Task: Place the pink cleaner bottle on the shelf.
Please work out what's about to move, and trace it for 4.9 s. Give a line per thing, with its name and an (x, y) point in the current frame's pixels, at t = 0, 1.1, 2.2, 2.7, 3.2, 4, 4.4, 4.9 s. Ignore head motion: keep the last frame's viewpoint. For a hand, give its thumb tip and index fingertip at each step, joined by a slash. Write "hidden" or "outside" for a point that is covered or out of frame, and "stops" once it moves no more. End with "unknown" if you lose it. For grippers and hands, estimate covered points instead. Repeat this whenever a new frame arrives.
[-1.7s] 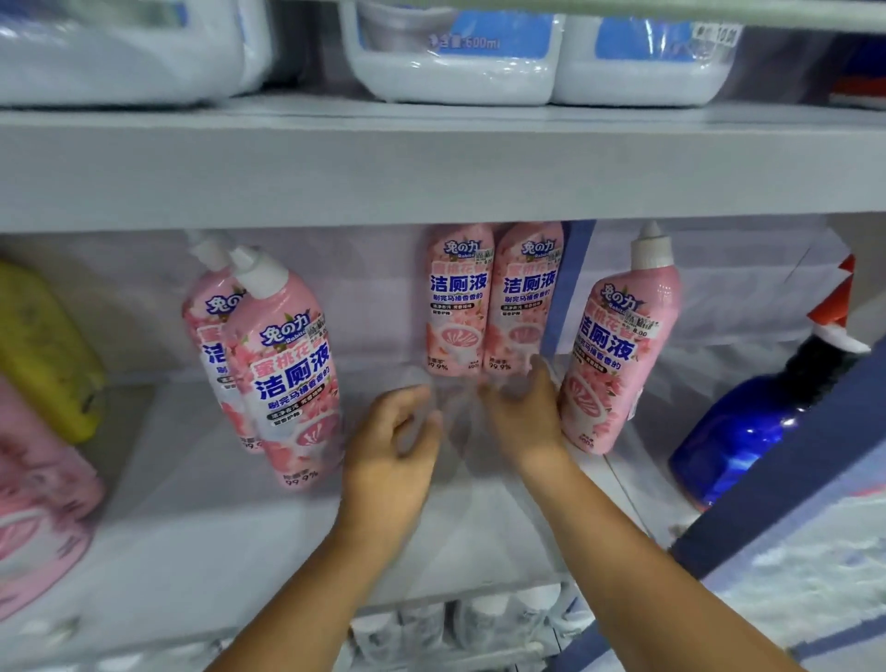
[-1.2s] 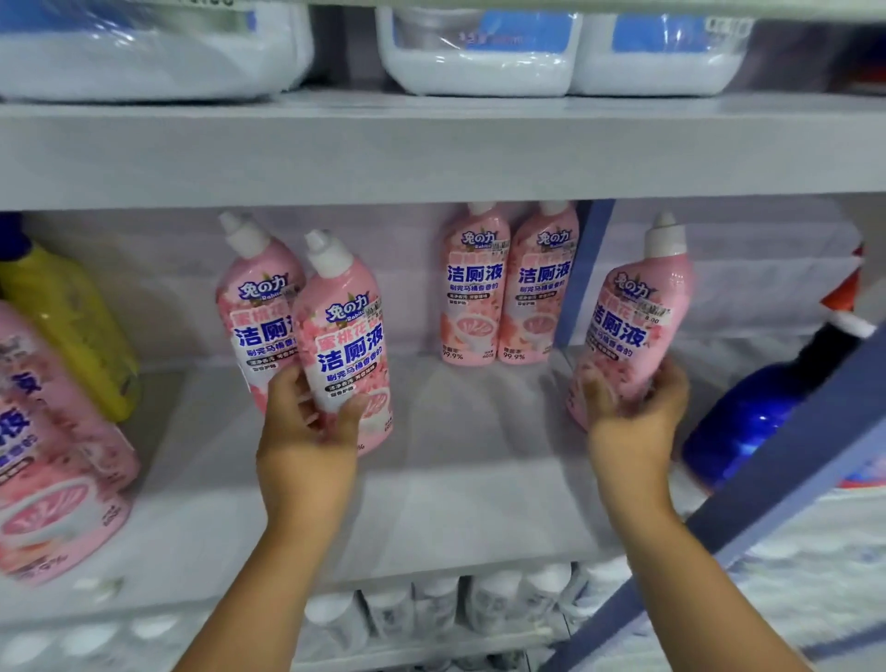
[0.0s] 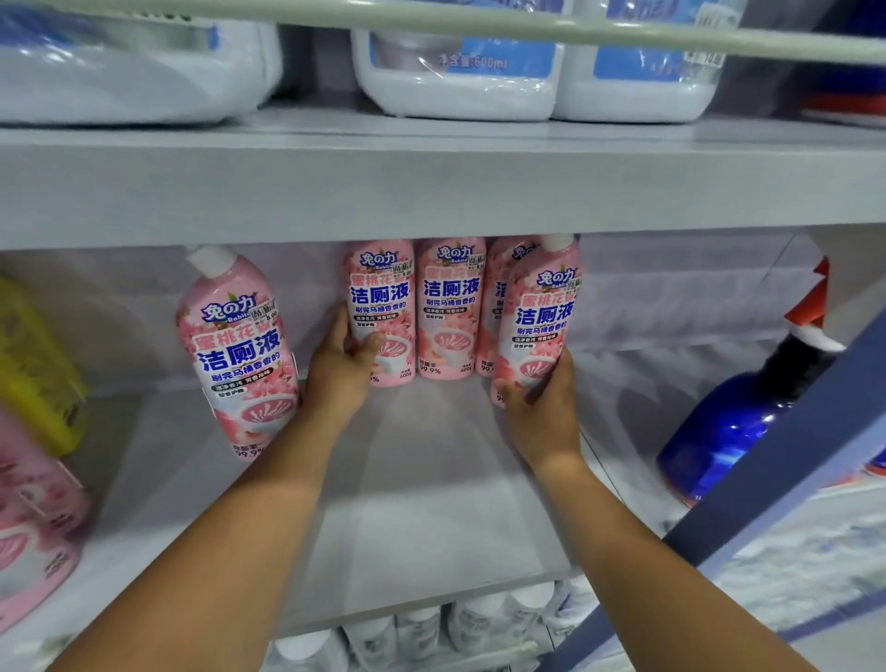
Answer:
pink cleaner bottle: (238, 353) (263, 354) (430, 329) (436, 312) (453, 328) (455, 316) (457, 324) (455, 328)
pink cleaner bottle: (25, 554) (25, 554) (25, 554) outside (199, 423) (373, 334) (377, 330) (379, 327)
left hand: (377, 336)/(364, 306) (284, 388)/(252, 360) (272, 429)/(232, 392) outside (236, 448)/(197, 408) (371, 359)/(358, 330) (374, 388)/(360, 365) (372, 387)/(369, 363)
right hand: (490, 375)/(538, 337) (484, 373)/(538, 343) (497, 368)/(543, 352) (375, 374)/(462, 335) (402, 380)/(481, 335) (413, 376)/(490, 356) (436, 371)/(496, 363) (489, 371)/(529, 346)

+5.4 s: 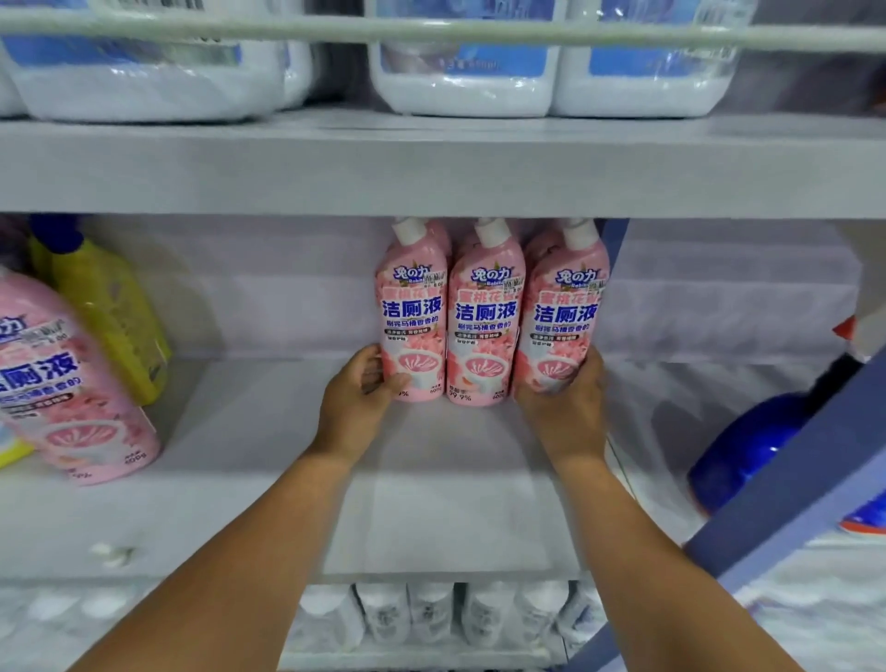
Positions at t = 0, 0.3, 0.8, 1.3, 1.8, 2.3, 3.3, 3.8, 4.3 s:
pink cleaner bottle: (561, 312) (558, 311) (552, 329) (552, 329) (552, 329) (552, 329) (552, 329) hidden hidden
pink cleaner bottle: (62, 385) (62, 385) (62, 385) (6, 381) (49, 375) (189, 375) (577, 360) (569, 344) (569, 338)
pink cleaner bottle: outside outside outside outside outside (140, 356) (465, 353) (487, 341) (489, 338)
left hand: (407, 376)/(396, 351) (407, 380)/(400, 353) (139, 423)/(97, 397) outside (7, 392)/outside (156, 409)/(138, 379) (467, 403)/(444, 372) (474, 410)/(469, 375) (480, 406)/(471, 374)
right hand: (513, 370)/(573, 342) (511, 371)/(565, 340) (345, 392)/(373, 364) (38, 403)/(69, 359) (81, 397)/(120, 359) (226, 409)/(242, 365) (534, 415)/(598, 372) (554, 395)/(588, 366) (526, 414)/(577, 368)

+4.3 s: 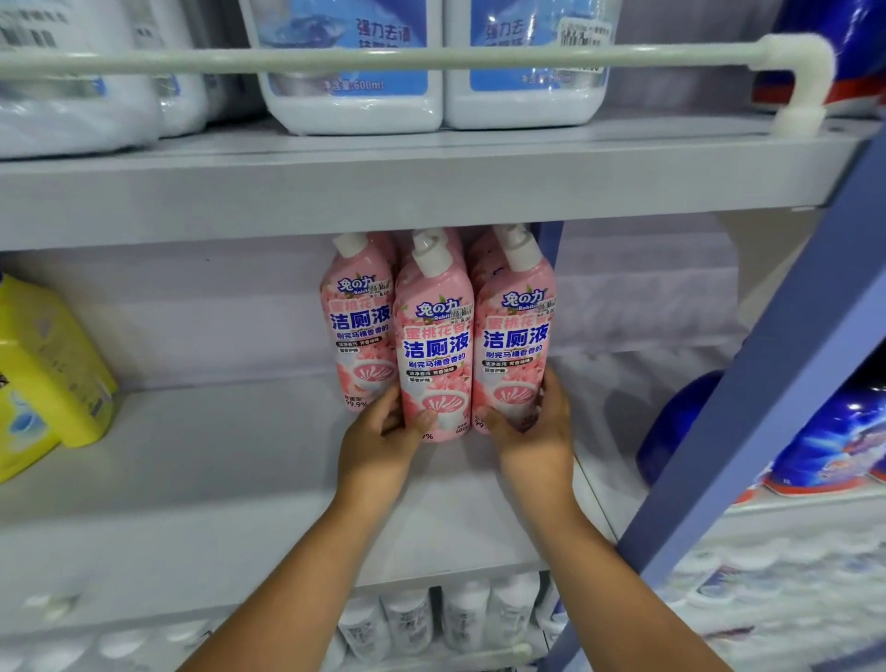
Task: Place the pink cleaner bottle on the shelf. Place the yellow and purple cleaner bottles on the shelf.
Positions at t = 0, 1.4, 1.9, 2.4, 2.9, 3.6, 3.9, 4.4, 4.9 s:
pink cleaner bottle: (435, 344) (329, 394) stops
yellow cleaner bottle: outside outside outside outside (185, 341) (84, 317) stops
yellow cleaner bottle: outside outside outside outside outside (92, 353) (35, 370) stops
yellow cleaner bottle: outside outside outside outside outside outside outside outside (10, 329)
yellow cleaner bottle: (58, 358) (58, 358) (58, 358) (58, 358) (58, 358) (58, 358) (58, 358) outside (117, 380)
left hand: (434, 411)/(423, 381) outside outside outside outside (86, 321)/(76, 282) outside outside (70, 352)/(33, 333)
right hand: (480, 414)/(525, 365) (99, 460)/(97, 433) outside outside (173, 318)/(198, 288) (149, 332)/(140, 317) outside outside (139, 297)/(134, 290)

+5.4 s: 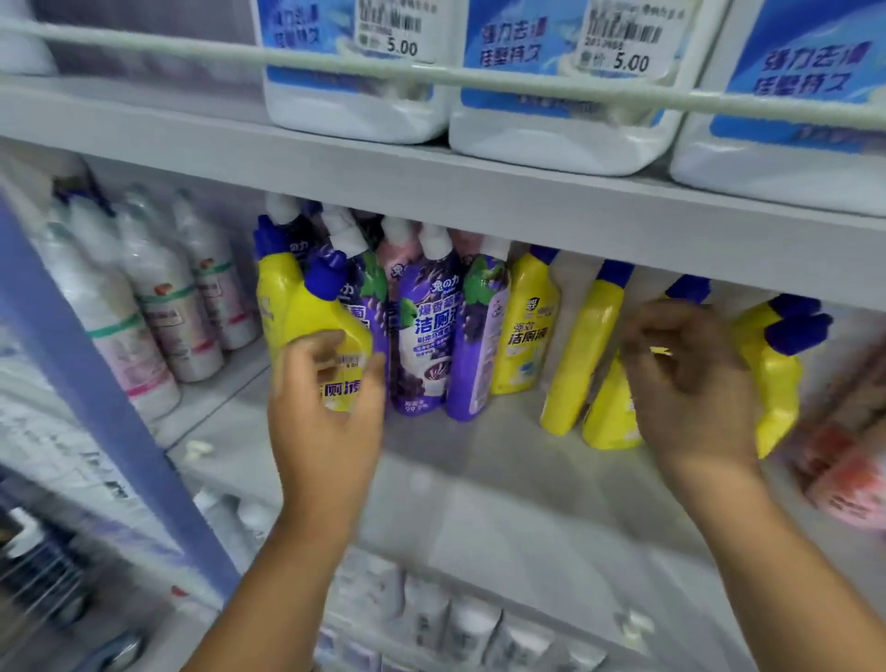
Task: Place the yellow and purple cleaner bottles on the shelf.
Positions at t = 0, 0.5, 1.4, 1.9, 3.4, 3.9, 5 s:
pink cleaner bottle: (396, 263) (396, 263) (396, 263) (396, 263) (396, 263) (396, 263) (387, 298)
pink cleaner bottle: hidden hidden hidden (457, 288) (457, 288) (457, 288) (437, 300)
yellow cleaner bottle: (327, 346) (437, 405) (666, 391) (666, 391) (666, 391) (666, 391) hidden
yellow cleaner bottle: (277, 291) (277, 291) (277, 291) (277, 291) (281, 324) (362, 361) (485, 376)
purple cleaner bottle: (365, 298) (365, 298) (378, 345) (413, 377) (579, 342) stops
purple cleaner bottle: (479, 333) (479, 333) (479, 333) (499, 353) (752, 437) stops
purple cleaner bottle: (426, 326) (426, 326) (426, 326) (426, 326) (419, 328) (490, 364) (646, 411)
left hand: (378, 355)/(342, 341) (438, 416)/(419, 370) (417, 322)/(378, 290) (424, 380)/(412, 332) (303, 297)/(246, 254) (393, 366)/(354, 306) (413, 291)/(383, 237)
right hand: (630, 333)/(636, 317) (427, 393)/(434, 352) (547, 279)/(544, 277) (499, 303)/(524, 277) (398, 281)/(442, 243) (465, 336)/(530, 273) (444, 255)/(435, 253)

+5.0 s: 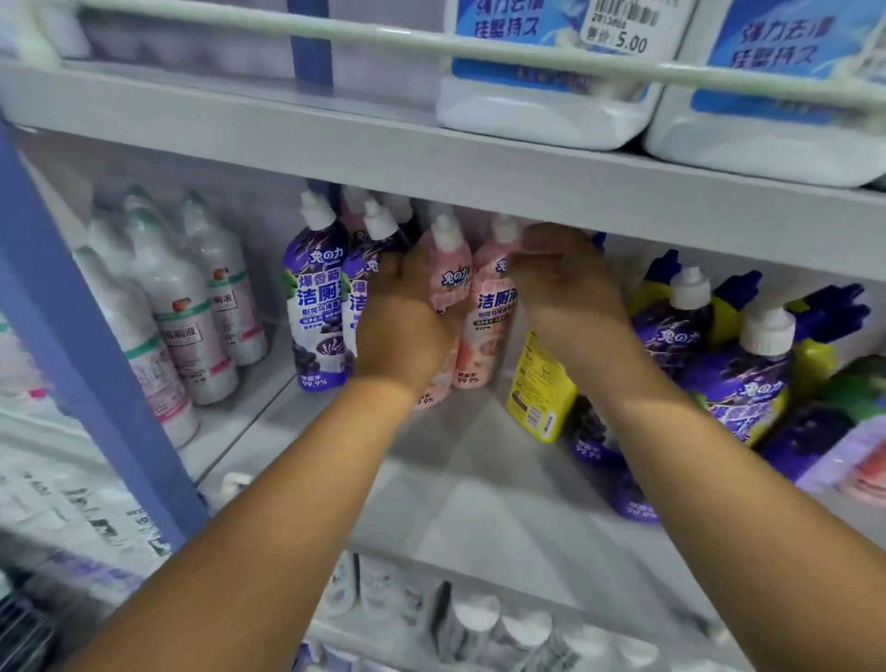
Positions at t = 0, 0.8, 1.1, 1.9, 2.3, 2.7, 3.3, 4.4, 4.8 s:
pink cleaner bottle: (440, 308) (342, 370) (380, 372) (556, 426) outside outside outside outside outside
pink cleaner bottle: (487, 308) (478, 331) (508, 415) (659, 439) outside outside outside outside outside
left hand: (467, 299)/(430, 243) (374, 352)/(354, 303) (400, 363)/(386, 307) (548, 551)/(526, 466) outside/(862, 549) outside outside outside outside
right hand: (515, 262)/(508, 261) (492, 253)/(504, 236) (508, 304)/(521, 293) (657, 496)/(659, 435) outside outside outside outside outside

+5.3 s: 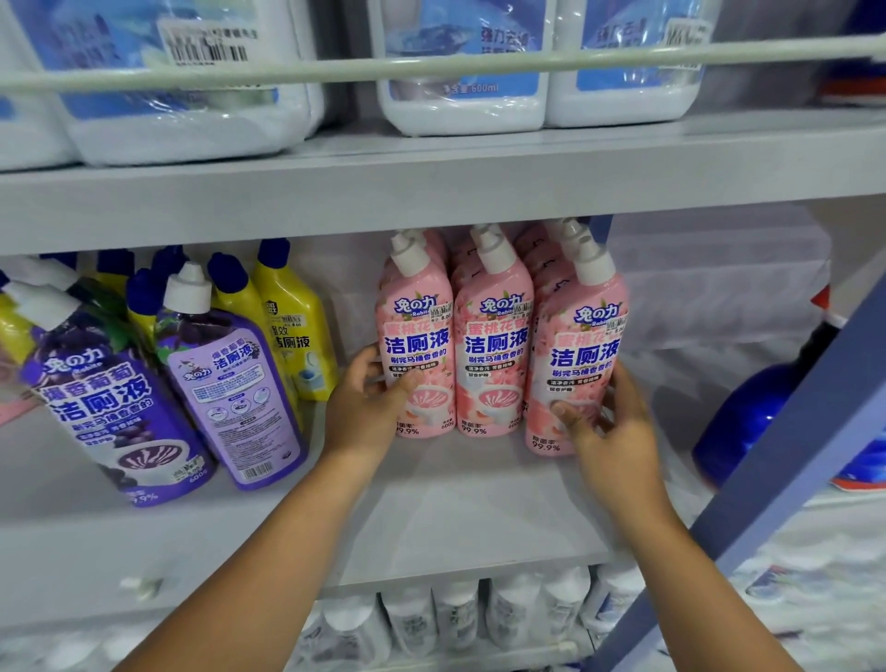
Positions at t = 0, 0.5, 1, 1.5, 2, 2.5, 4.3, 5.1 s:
purple cleaner bottle: outside outside outside outside outside (7, 425) outside outside
left hand: (418, 373)/(400, 352) (346, 399)/(314, 363) outside outside outside outside outside outside
right hand: (555, 407)/(587, 357) (460, 423)/(495, 376) (12, 504)/(56, 438) outside outside outside outside outside

